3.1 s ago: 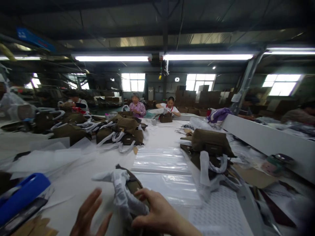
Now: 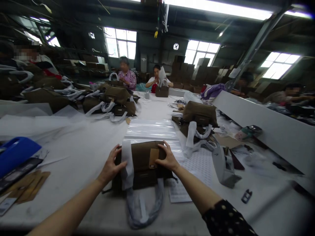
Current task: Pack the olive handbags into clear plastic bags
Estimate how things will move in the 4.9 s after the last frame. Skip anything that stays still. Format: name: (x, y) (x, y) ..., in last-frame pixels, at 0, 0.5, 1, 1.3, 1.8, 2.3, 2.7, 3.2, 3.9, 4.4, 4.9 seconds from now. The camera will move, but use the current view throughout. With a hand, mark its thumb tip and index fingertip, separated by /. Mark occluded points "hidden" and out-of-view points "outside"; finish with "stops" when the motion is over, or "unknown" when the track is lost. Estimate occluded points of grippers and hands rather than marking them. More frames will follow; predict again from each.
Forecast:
olive handbag with wrapped handles: (142, 167) (146, 174) (147, 169) (147, 170) (149, 166) (148, 168) (147, 168) (146, 170) (146, 165) stops
brown cardboard hang tag: (154, 159) (158, 167) (158, 165) (164, 163) (156, 169) (156, 170) (162, 162) (161, 163) (161, 165) (161, 165) (163, 167)
left hand: (126, 161)/(122, 150) (131, 165)/(132, 157) (139, 166)/(140, 157) (138, 167)/(141, 158) (140, 163)/(140, 153) (140, 163)/(141, 153) (140, 164)/(141, 152) (142, 170)/(140, 154) (121, 144)/(124, 142) (138, 146)/(135, 148) (138, 147)/(135, 149)
right hand: (156, 162)/(159, 146) (162, 169)/(160, 155) (160, 162)/(155, 153) (165, 154)/(167, 159) (165, 159)/(159, 152) (159, 168)/(156, 171) (159, 156)/(156, 148) (150, 166)/(150, 152) (170, 143)/(170, 139) (164, 147)/(163, 147) (165, 161)/(160, 159)

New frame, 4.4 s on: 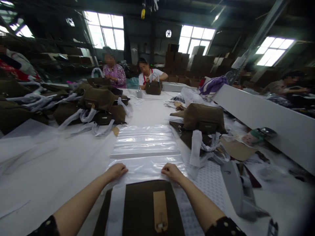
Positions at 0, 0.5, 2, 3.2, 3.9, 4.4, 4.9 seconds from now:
brown cardboard hang tag: (160, 211) (164, 216) outside outside (172, 209) (170, 211) (173, 216)
left hand: (128, 172)/(124, 175) (128, 174)/(125, 176) (129, 181)/(127, 182) (106, 186)/(105, 184) (98, 189)/(97, 183) (96, 206)/(95, 195) unknown
right hand: (162, 172)/(161, 173) (166, 214)/(158, 211) outside outside (174, 232)/(177, 224) outside/(173, 226) (176, 234)/(174, 229)

